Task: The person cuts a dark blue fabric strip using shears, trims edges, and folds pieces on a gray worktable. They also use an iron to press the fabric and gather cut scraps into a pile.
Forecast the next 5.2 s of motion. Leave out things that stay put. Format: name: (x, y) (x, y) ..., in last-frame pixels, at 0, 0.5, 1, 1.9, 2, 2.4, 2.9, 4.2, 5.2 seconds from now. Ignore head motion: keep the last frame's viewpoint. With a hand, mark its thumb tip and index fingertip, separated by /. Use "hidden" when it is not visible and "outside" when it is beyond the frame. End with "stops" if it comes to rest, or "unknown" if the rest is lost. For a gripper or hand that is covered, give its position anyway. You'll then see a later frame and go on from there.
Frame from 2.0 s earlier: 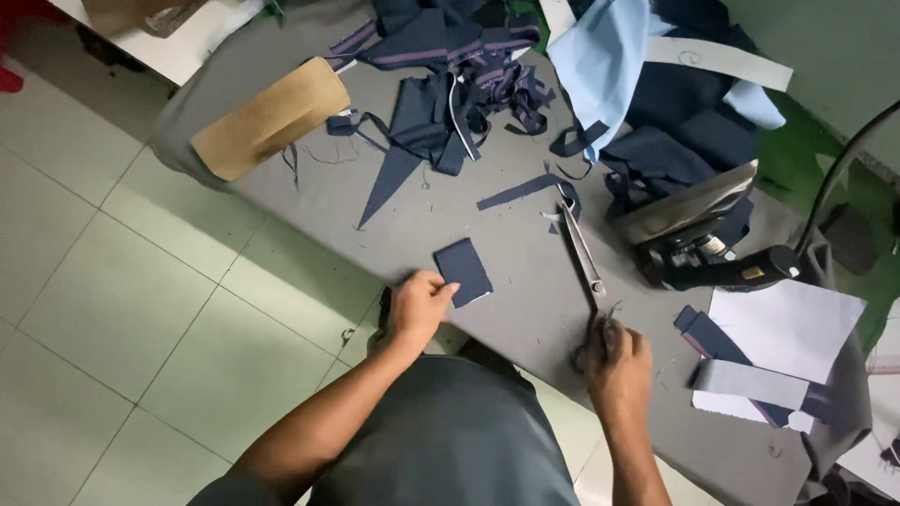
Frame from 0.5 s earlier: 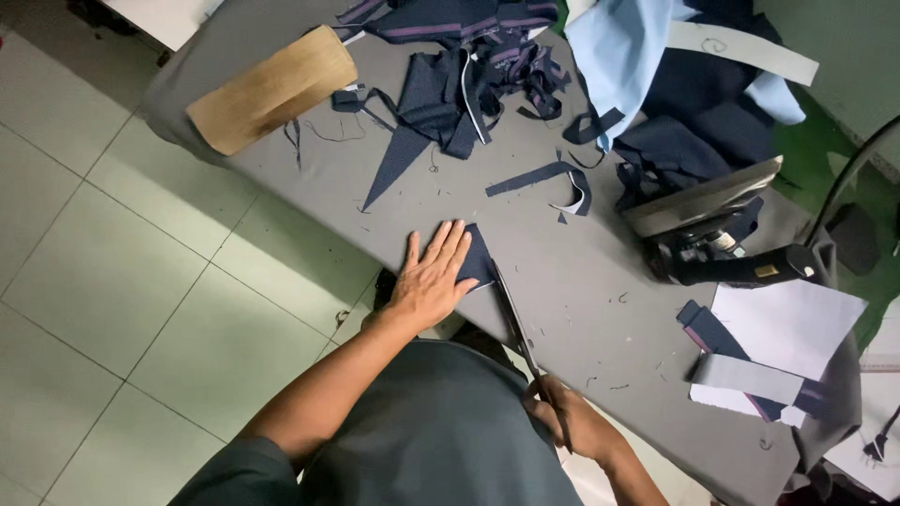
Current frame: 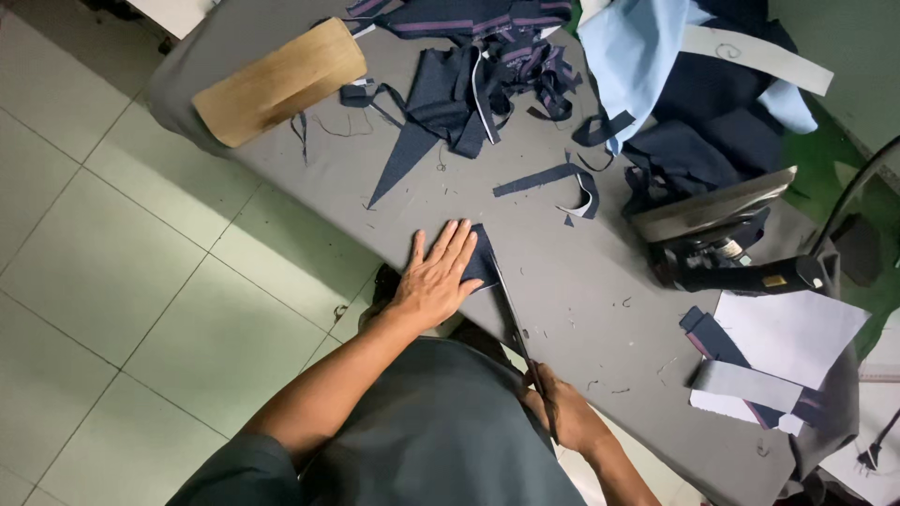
large metal tailor shears: (523, 349) (524, 344) (514, 321) (521, 309) (533, 280) (563, 242) (581, 254) (581, 254) (567, 256)
dark blue rectangular fabric strip: (480, 259) (481, 258) (481, 260) (482, 259) (481, 261) (477, 260) (540, 315) (512, 286) (449, 246)
left hand: (480, 281)/(474, 232) (480, 283)/(474, 233) (480, 283)/(474, 232) (480, 280)/(475, 230) (471, 270)/(473, 230) (455, 238)/(465, 232) (531, 302)/(534, 297) (493, 284)/(516, 272) (474, 303)/(474, 295)
right hand: (528, 388)/(532, 394) (541, 393)/(540, 404) (523, 363)/(521, 367) (527, 347)/(543, 355) (533, 325)/(555, 331) (568, 317)/(592, 274) (530, 322)/(533, 311) (533, 297)/(534, 293) (574, 322)/(589, 290)

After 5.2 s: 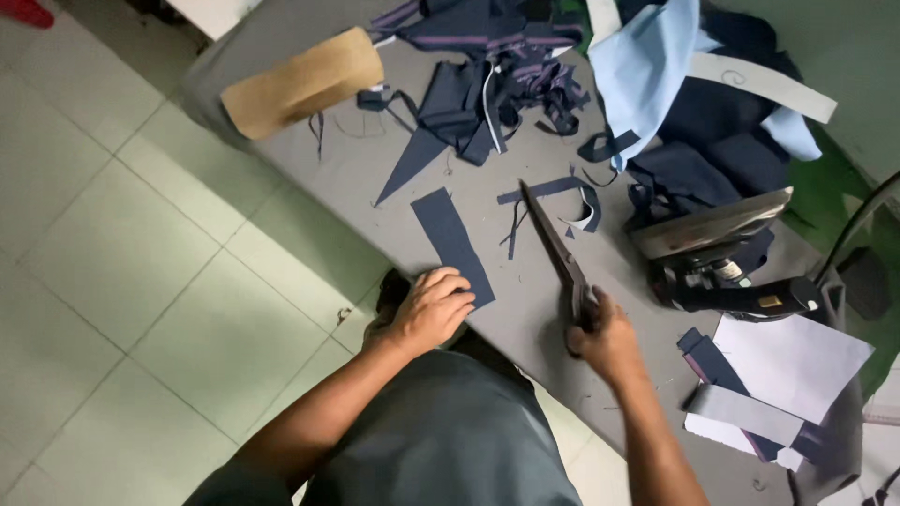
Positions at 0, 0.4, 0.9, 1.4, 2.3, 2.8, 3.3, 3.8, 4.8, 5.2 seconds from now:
large metal tailor shears: (568, 267) (550, 391) (529, 362) (525, 360) (511, 339) (507, 330) (501, 321) (492, 306) (486, 275) (551, 240)
dark blue rectangular fabric strip: (453, 247) (453, 246) (455, 247) (455, 246) (456, 244) (459, 246) (460, 247) (460, 247) (460, 246) (475, 280)
left hand: (473, 305)/(473, 297) (477, 304)/(479, 303) (476, 298)/(480, 302) (477, 300)/(480, 301) (475, 300)/(479, 304) (475, 302)/(479, 306) (475, 303)/(477, 307) (477, 308)/(477, 309) (474, 306)/(474, 311) (481, 287)/(489, 278)
right hand: (570, 331)/(587, 301) (558, 445)/(565, 458) (536, 415)/(533, 413) (540, 411)/(538, 410) (523, 389)/(522, 392) (510, 380)/(511, 377) (505, 378)/(505, 379) (498, 356)/(500, 360) (500, 325)/(502, 323) (558, 300)/(574, 266)

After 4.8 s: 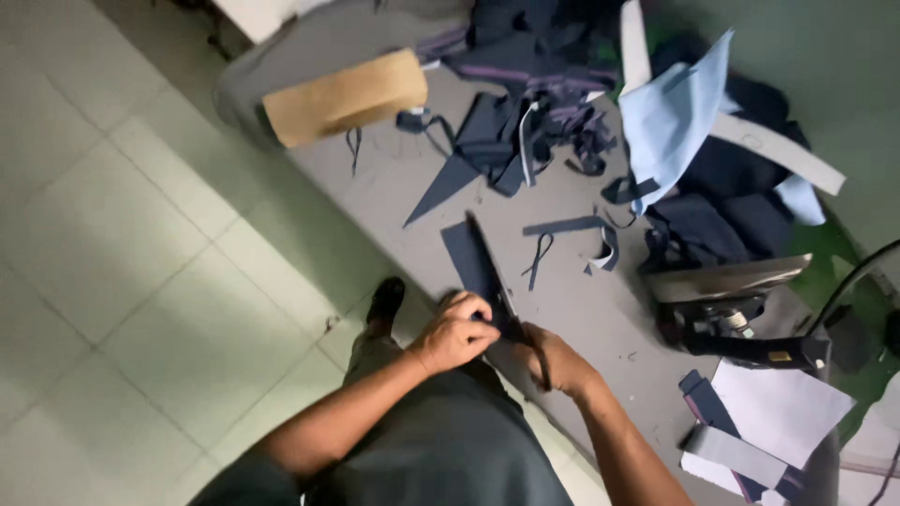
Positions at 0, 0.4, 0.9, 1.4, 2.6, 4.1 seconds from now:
large metal tailor shears: (505, 301) (569, 272) (576, 275) (576, 275) (576, 275) (643, 379)
dark blue rectangular fabric strip: (474, 267) (496, 305) (545, 321) (565, 346) (753, 452) (753, 452)
curved dark blue fabric piece: (492, 141) (492, 141) (492, 141) (492, 141) (492, 141) (527, 166)
left hand: (495, 331)/(494, 336) (517, 317)/(526, 309) (566, 287)/(574, 265) (572, 298)/(567, 288) (514, 326)/(513, 317) (519, 181)/(520, 170)
right hand: (519, 353)/(518, 350) (574, 332)/(591, 300) (566, 378)/(570, 379) (617, 400)/(614, 398) (635, 438)/(648, 434) (634, 395)/(657, 388)

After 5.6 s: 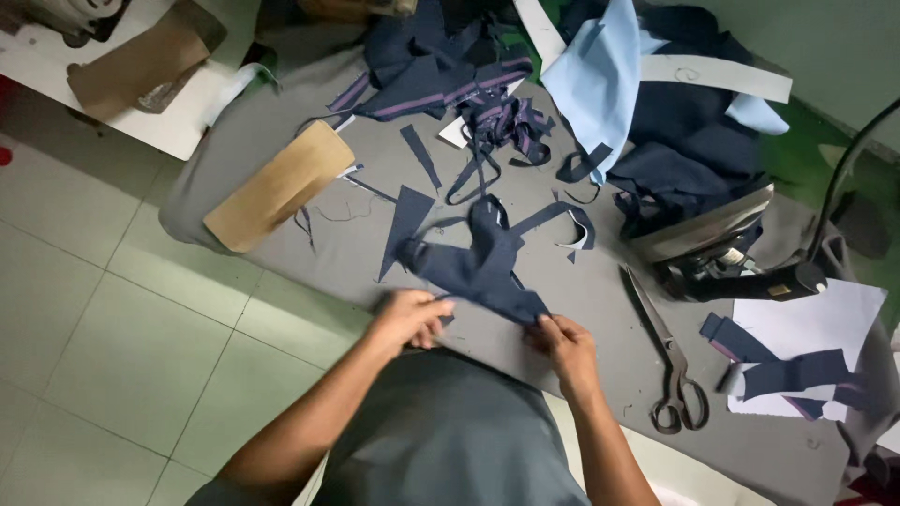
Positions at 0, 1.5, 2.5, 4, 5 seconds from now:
curved dark blue fabric piece: (475, 270) (341, 232) (426, 239) (496, 262) (486, 279)
left hand: (451, 302)/(445, 307) (305, 209)/(312, 192) (407, 224)/(404, 218) (451, 281)/(437, 246) (424, 260)/(415, 248)
right hand: (535, 317)/(530, 322) (431, 310)/(417, 257) (491, 259)/(493, 259) (573, 326)/(571, 337) (556, 379)/(556, 393)

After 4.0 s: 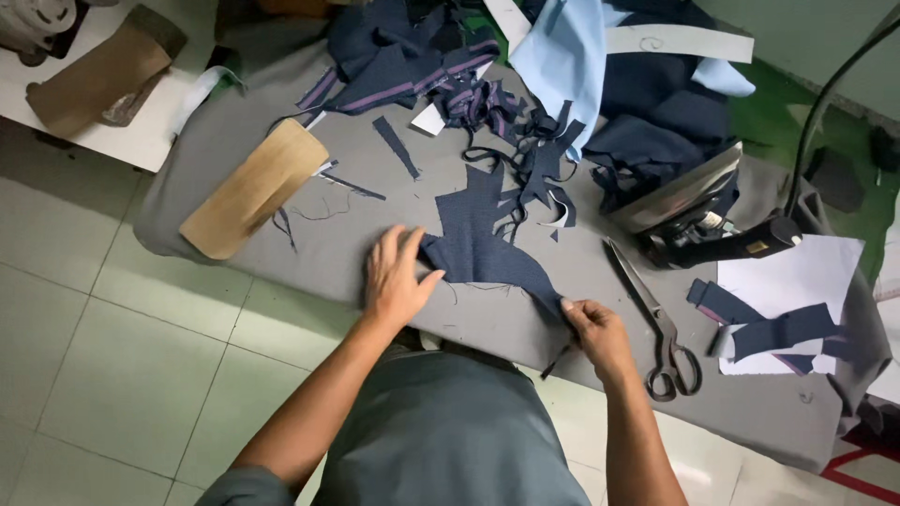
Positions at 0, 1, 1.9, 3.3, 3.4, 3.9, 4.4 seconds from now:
curved dark blue fabric piece: (481, 249) (472, 266) (451, 285) (482, 259) (484, 260) (505, 269) (510, 271)
steam iron with black handle: (695, 214) (695, 214) (695, 214) (695, 214) (695, 214) (695, 214) (697, 190)
left hand: (439, 271)/(421, 238) (410, 253)/(400, 242) (383, 301)/(372, 285) (383, 291)/(370, 273) (373, 303)/(365, 282) (482, 326)/(485, 288) (469, 326)/(459, 281)
right hand: (564, 306)/(563, 317) (551, 359)/(552, 374) (496, 306)/(523, 292) (531, 334)/(539, 347) (538, 345)/(545, 354) (661, 290)/(684, 294) (699, 211)/(718, 205)

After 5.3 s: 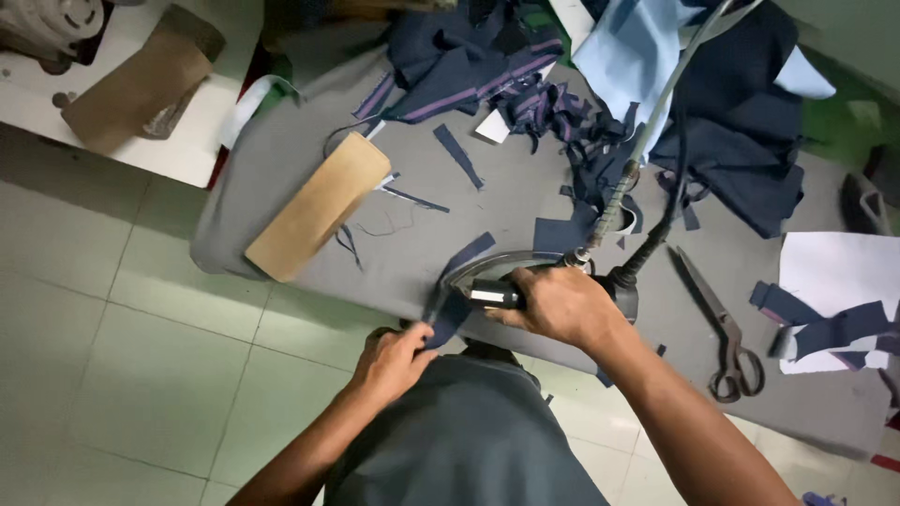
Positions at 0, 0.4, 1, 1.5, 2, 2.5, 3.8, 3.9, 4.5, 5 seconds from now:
curved dark blue fabric piece: (453, 312) (556, 287) (556, 287) (528, 287) (560, 252) stops
steam iron with black handle: (541, 288) (495, 285) (599, 252) (600, 302) (577, 315) (520, 306) (658, 378) (672, 385) (783, 242) (776, 233)
wooden pressing block: (318, 207) (318, 207) (318, 207) (318, 207) (318, 207) (329, 211) (523, 291) (540, 284) (553, 266) (585, 316)
left hand: (432, 353)/(431, 332) (394, 363)/(383, 349) (438, 305)/(433, 293) (504, 336)/(488, 284) (389, 239)/(357, 200) (370, 213)/(331, 166) (537, 325)/(566, 289) (553, 319)/(583, 283) (572, 293)/(599, 251) (598, 342)/(628, 311)
right hand: (496, 316)/(523, 292) (447, 308)/(486, 286) (579, 216)/(604, 227) (571, 284)/(600, 289) (533, 324)/(564, 306) (473, 311)/(506, 289) (640, 363)/(666, 373) (663, 377)/(687, 383) (800, 268)/(834, 268) (765, 295)/(799, 276)

